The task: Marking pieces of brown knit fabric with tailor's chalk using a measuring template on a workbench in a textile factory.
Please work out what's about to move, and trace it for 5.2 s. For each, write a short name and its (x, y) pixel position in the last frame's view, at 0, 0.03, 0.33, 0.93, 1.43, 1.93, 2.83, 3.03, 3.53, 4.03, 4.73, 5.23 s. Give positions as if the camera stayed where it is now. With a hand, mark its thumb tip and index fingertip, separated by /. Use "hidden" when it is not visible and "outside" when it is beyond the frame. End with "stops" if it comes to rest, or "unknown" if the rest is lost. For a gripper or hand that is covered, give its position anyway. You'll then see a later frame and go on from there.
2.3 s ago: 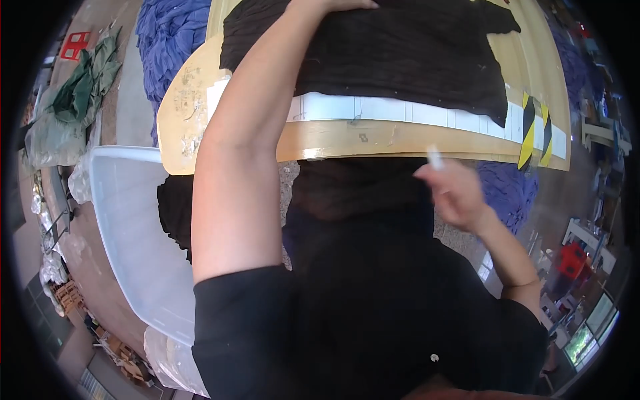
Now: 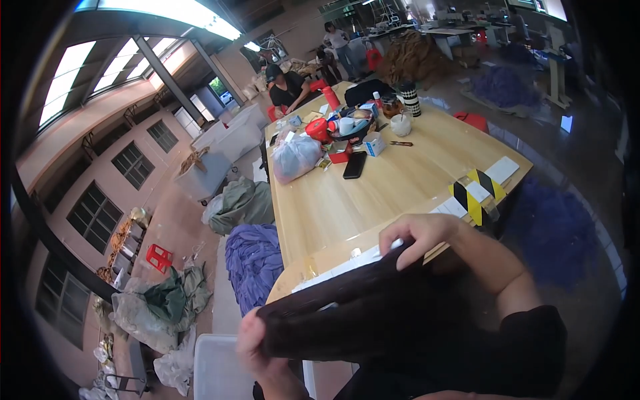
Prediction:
dark brown knit garment: (355, 315) (344, 316) (395, 328) (381, 347) (383, 345) (368, 322) (383, 301) (384, 301) (388, 293) (386, 281) (391, 273) (386, 281)
white tailor's chalk pencil: (397, 244) (407, 236) (389, 262) (385, 287) (382, 306) (442, 239) (462, 189) (459, 194) (449, 200) (457, 201) (460, 201) (449, 211)
left hand: (264, 326)/(284, 307) (239, 337)/(257, 317) (334, 347)/(343, 339) (292, 398)/(308, 386) (360, 344)/(350, 329) (267, 320)/(275, 312) (306, 293)/(307, 294) (308, 292)/(309, 294) (308, 296)/(306, 297) (450, 241)/(445, 221) (458, 242)/(452, 223) (459, 240)/(454, 222)
right hand: (397, 269)/(388, 263) (406, 260)/(398, 253) (390, 287)/(378, 276) (417, 327)/(409, 320) (376, 327)/(373, 319) (446, 261)/(443, 253) (456, 202)/(457, 198) (454, 204)/(454, 200) (450, 210)/(445, 200) (450, 214)/(453, 207) (456, 203)/(454, 203) (448, 215)/(448, 214)

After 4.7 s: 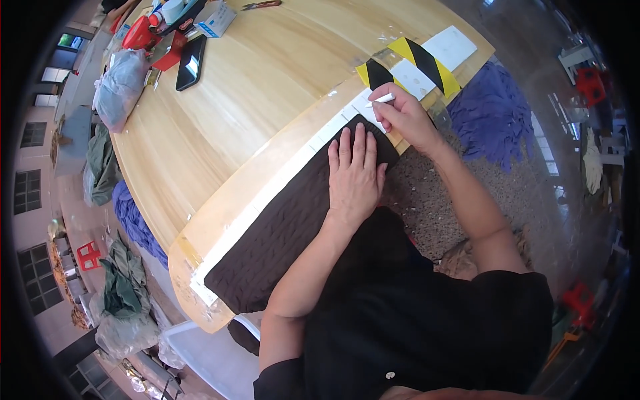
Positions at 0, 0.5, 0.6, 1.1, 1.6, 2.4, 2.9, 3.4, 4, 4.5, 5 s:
dark brown knit garment: (290, 225) (285, 237) (287, 239) (289, 241) (290, 250) (301, 248) (305, 250) (276, 273) (277, 243) (241, 256) (183, 191)
white tailor's chalk pencil: (383, 100) (364, 115) (359, 109) (319, 142) (274, 189) (237, 230) (216, 254) (268, 229) (138, 248) hidden hidden
left hand: (384, 165)/(371, 135) (386, 164)/(375, 135) (386, 164)/(375, 135) (385, 162)/(376, 134) (394, 158)/(380, 130) (400, 150)/(384, 121) (401, 149)/(384, 121) (271, 300)/(257, 298) (278, 304)/(275, 298) (301, 295)/(297, 285) (245, 308)/(241, 262)
right hand: (377, 103)/(372, 103) (363, 122)/(361, 119) (357, 120)/(360, 117) (318, 156)/(324, 152) (273, 199)/(281, 191) (240, 237)/(239, 231) (217, 258)/(218, 253) (293, 239)/(277, 243) (181, 259)/(159, 253) (205, 211)/(190, 211) (62, 105)/(62, 91)

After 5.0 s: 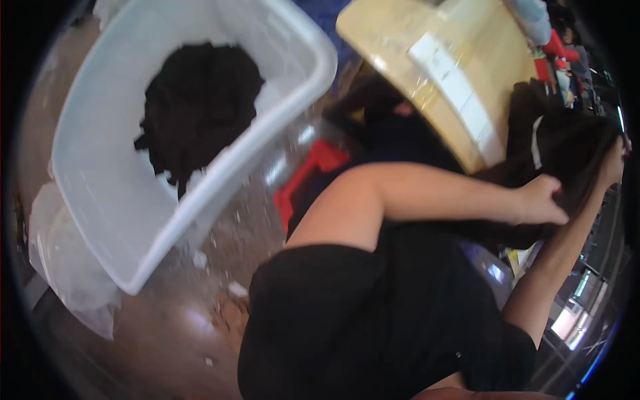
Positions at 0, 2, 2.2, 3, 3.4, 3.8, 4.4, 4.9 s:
dark brown knit garment: (555, 155) (568, 123) (579, 133) (553, 119) (495, 102) (484, 103) (503, 129) (513, 147)
white tailor's chalk pencil: hidden hidden hidden hidden (519, 195) (516, 202) (512, 208) (516, 212)
right hand: (605, 125)/(606, 121) (615, 223)/(621, 216) (607, 231)/(611, 228) (546, 205)/(556, 192) (512, 209)/(516, 195) (509, 217)/(513, 202) (510, 215)/(510, 201) (514, 212)/(514, 205)

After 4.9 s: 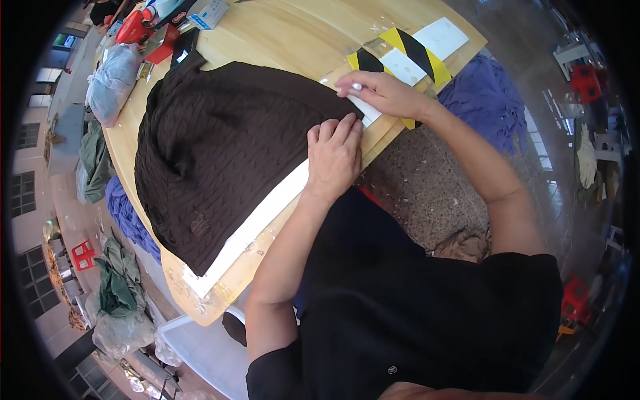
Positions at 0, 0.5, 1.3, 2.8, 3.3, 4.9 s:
dark brown knit garment: (235, 145) (228, 149) (230, 149) (242, 138) (237, 118) (252, 328)
white tailor's chalk pencil: (356, 87) (336, 116) (279, 162) (175, 272) (143, 287) (189, 221)
left hand: (357, 141)/(361, 124) (373, 155)/(373, 124) (377, 155)/(375, 133) (393, 136)/(382, 114) (392, 132)/(379, 110) (252, 354)/(258, 352)
right hand: (355, 95)/(342, 93) (360, 111)/(357, 107) (317, 141)/(317, 135) (218, 235)/(223, 228) (180, 239)/(189, 233) (246, 125)/(235, 119)

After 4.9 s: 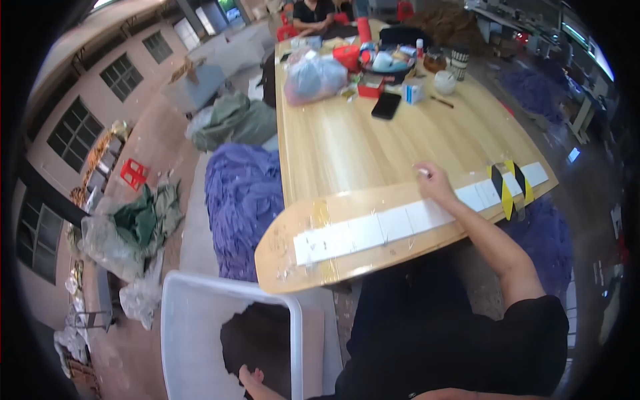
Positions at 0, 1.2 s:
white tailor's chalk pencil: (424, 172) (415, 190)
left hand: (240, 364)/(246, 368) (415, 266)/(424, 249)
right hand: (417, 173)/(412, 166) (527, 311)/(528, 306)

